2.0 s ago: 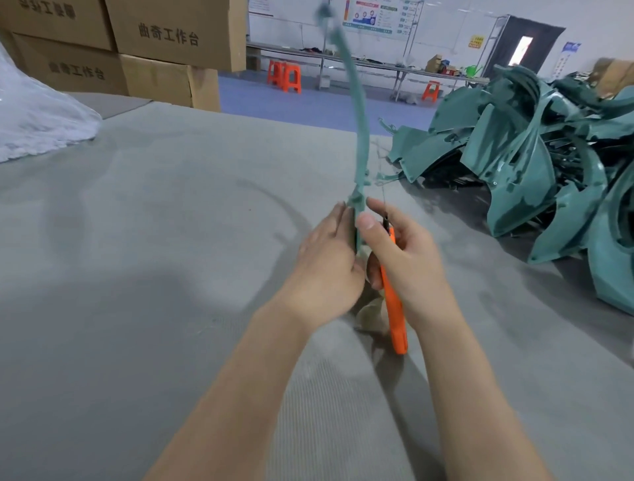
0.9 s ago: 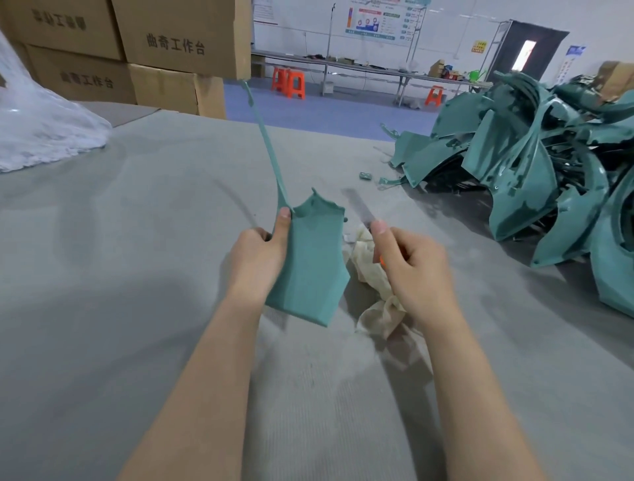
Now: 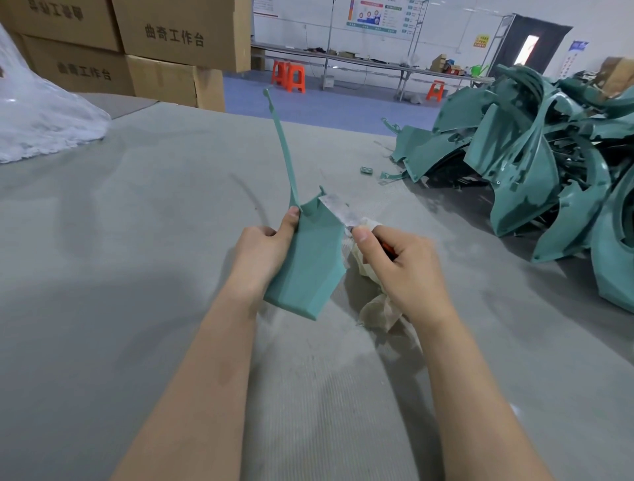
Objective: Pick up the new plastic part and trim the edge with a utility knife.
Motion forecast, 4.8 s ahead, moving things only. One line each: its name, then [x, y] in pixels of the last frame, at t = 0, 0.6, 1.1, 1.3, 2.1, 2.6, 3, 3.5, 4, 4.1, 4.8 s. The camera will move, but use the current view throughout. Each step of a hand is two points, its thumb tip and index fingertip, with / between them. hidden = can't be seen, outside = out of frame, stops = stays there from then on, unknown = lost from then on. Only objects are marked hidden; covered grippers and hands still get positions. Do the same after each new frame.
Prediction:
teal plastic part: [310, 253] [302, 250] [298, 247] [296, 249] [316, 247] [329, 261] [322, 256] [320, 256] [312, 256] [310, 255] [281, 226]
orange utility knife: [387, 249] [378, 258] [359, 275] [359, 280] [388, 275] [406, 268] [419, 265] [408, 250] [394, 260] [391, 260] [363, 294]
left hand: [296, 205]/[286, 238] [288, 202]/[281, 238] [284, 197]/[282, 237] [283, 201]/[282, 242] [290, 194]/[280, 234] [311, 196]/[285, 234] [298, 190]/[272, 231] [304, 203]/[282, 238] [301, 200]/[289, 235] [298, 199]/[282, 236] [253, 191]/[256, 226]
right hand: [356, 226]/[380, 263] [345, 236]/[372, 274] [336, 240]/[360, 283] [334, 244]/[353, 285] [339, 254]/[352, 253] [369, 224]/[382, 245] [431, 204]/[402, 252] [381, 224]/[403, 266] [362, 237]/[391, 274] [363, 240]/[390, 277] [337, 265]/[357, 297]

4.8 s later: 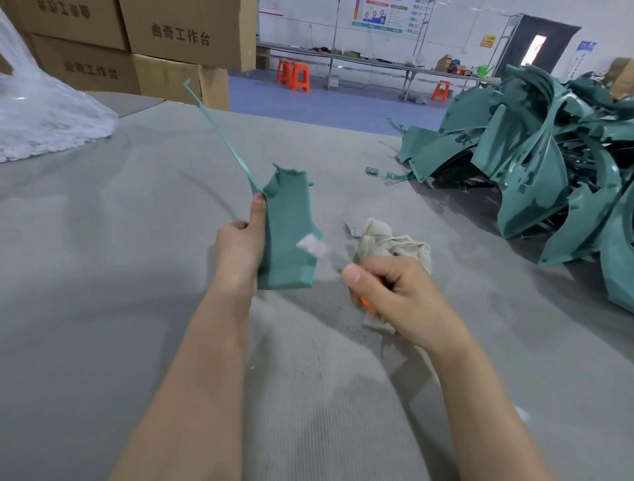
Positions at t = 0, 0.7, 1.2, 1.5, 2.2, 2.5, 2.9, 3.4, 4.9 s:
teal plastic part: [287, 226] [293, 221] [295, 227] [288, 221] [246, 197] [256, 200] [286, 195] [300, 194] [320, 200]
orange utility knife: [371, 296] [369, 280] [383, 265] [374, 275] [378, 278] [370, 267] [396, 256] [404, 233] [413, 228]
left hand: [259, 191]/[262, 226] [265, 199]/[272, 233] [265, 197]/[269, 235] [264, 196]/[268, 234] [205, 178]/[241, 201] [214, 177]/[247, 201] [250, 196]/[265, 209] [285, 199]/[283, 200] [305, 213]/[295, 214]
right hand: [345, 266]/[364, 298] [331, 263]/[367, 294] [349, 243]/[383, 283] [336, 257]/[375, 289] [362, 238]/[377, 278] [332, 257]/[362, 279] [366, 238]/[381, 256] [398, 200]/[391, 241] [408, 195]/[394, 226]

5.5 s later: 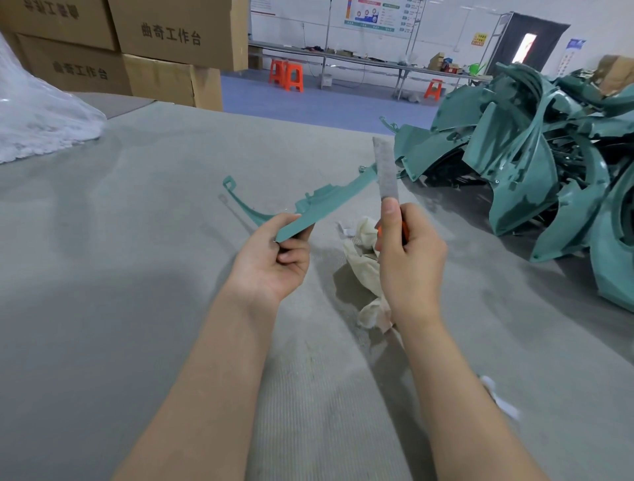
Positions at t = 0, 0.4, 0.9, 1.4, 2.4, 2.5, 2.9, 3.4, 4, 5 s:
teal plastic part: [315, 206] [316, 198] [311, 203] [317, 192] [316, 204] [330, 187] [302, 201] [285, 190] [340, 216] [329, 211]
orange utility knife: [396, 228] [344, 252] [387, 234] [347, 249] [364, 242] [354, 249] [335, 270] [374, 237] [412, 252] [401, 231]
left hand: [301, 221]/[302, 215] [294, 222]/[292, 217] [296, 218]/[291, 215] [291, 218]/[287, 216] [310, 226]/[313, 218] [311, 228]/[310, 219] [277, 207]/[285, 212] [262, 191]/[273, 178] [305, 210]/[313, 213] [307, 219]/[317, 212]
right hand: [392, 199]/[386, 240] [317, 230]/[333, 257] [375, 205]/[368, 242] [323, 221]/[335, 257] [347, 217]/[348, 246] [333, 222]/[334, 249] [298, 243]/[312, 269] [346, 224]/[361, 223] [401, 202]/[404, 204] [384, 212]/[387, 232]

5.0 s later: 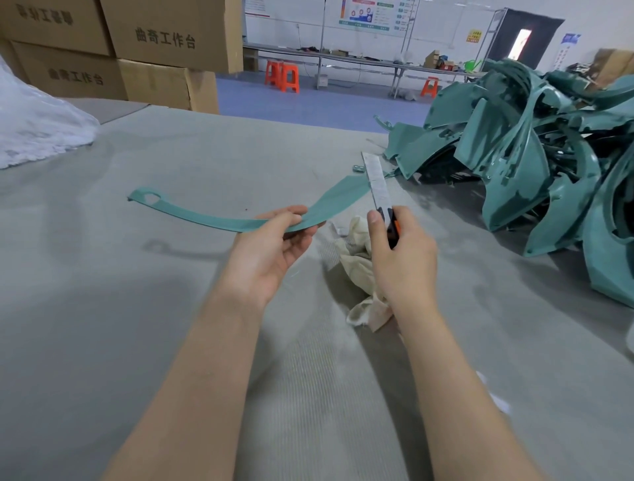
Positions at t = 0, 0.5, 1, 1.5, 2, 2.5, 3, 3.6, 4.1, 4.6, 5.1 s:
teal plastic part: [319, 210] [318, 208] [315, 198] [390, 194] [347, 206] [303, 187] [284, 182] [269, 181] [249, 182] [234, 180] [228, 182]
orange utility knife: [391, 228] [376, 235] [332, 255] [412, 271] [400, 264] [372, 241] [354, 245] [340, 253] [319, 268] [310, 273] [304, 275]
left hand: [298, 219]/[307, 211] [296, 216]/[306, 210] [293, 210]/[298, 207] [365, 266]/[377, 208] [343, 220]/[350, 216] [309, 199]/[324, 201] [295, 196]/[303, 201] [280, 197]/[285, 212] [259, 194]/[278, 199] [247, 195]/[268, 197] [238, 195]/[249, 201]
right hand: [374, 210]/[377, 229] [358, 214]/[364, 238] [303, 239]/[316, 252] [406, 207]/[416, 221] [367, 210]/[372, 223] [371, 202]/[362, 242] [330, 223]/[355, 261] [315, 232]/[340, 266] [292, 249]/[317, 281] [283, 255]/[308, 287] [273, 255]/[301, 288]

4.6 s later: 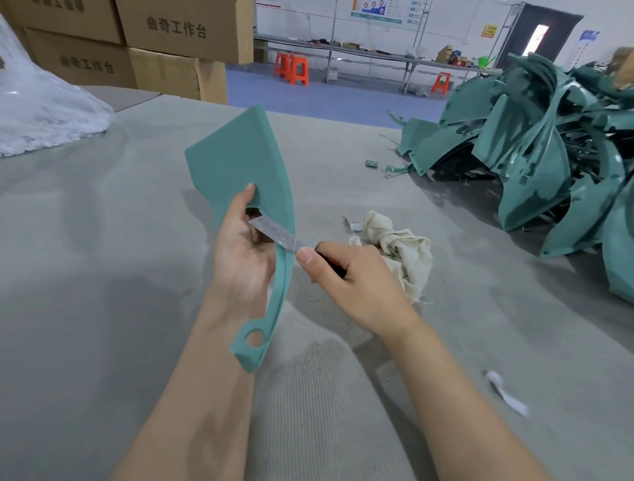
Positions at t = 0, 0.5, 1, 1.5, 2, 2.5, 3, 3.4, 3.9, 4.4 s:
teal plastic part: [254, 171] [247, 172] [241, 175] [218, 178] [236, 153] [268, 144] [242, 142] [235, 135] [210, 138] [270, 176]
orange utility knife: [333, 266] [328, 268] [322, 271] [308, 299] [373, 277] [398, 332] [398, 332] [398, 332] [398, 332] [376, 284]
left hand: [265, 186]/[288, 189] [256, 185]/[268, 192] [250, 189]/[262, 197] [228, 189]/[236, 196] [259, 171]/[262, 164] [284, 171]/[280, 159] [263, 167]/[258, 158] [259, 163]/[256, 151] [242, 164]/[235, 153] [278, 192]/[287, 185]
right hand: [303, 247]/[325, 281] [293, 247]/[318, 281] [288, 252]/[314, 285] [271, 291]/[307, 325] [354, 272]/[363, 257] [335, 233]/[323, 253] [323, 291]/[325, 310] [312, 272]/[308, 287] [316, 315]/[318, 332] [364, 288]/[383, 289]

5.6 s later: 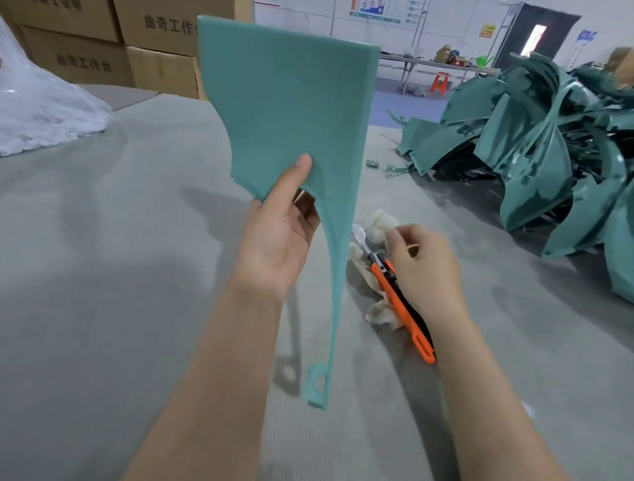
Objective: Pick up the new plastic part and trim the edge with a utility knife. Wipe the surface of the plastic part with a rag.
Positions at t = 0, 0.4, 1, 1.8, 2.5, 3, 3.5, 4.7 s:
teal plastic part: [295, 134] [308, 147] [302, 177] [334, 185] [296, 167] [347, 193] [363, 203] [319, 195]
off-white cloth rag: [374, 273] [374, 273] [402, 238] [411, 182] [356, 222] [396, 211] [406, 244] [368, 266]
left hand: [312, 161]/[311, 143] [317, 171]/[317, 158] [308, 194]/[304, 181] [330, 206]/[335, 194] [308, 192]/[305, 179] [348, 223]/[350, 211] [361, 230]/[363, 219] [318, 216]/[323, 203]
right hand: [391, 228]/[381, 239] [341, 243]/[337, 253] [416, 234]/[407, 239] [401, 190]/[392, 181] [367, 185]/[337, 183] [393, 211]/[379, 212] [428, 202]/[403, 211] [360, 218]/[348, 228]

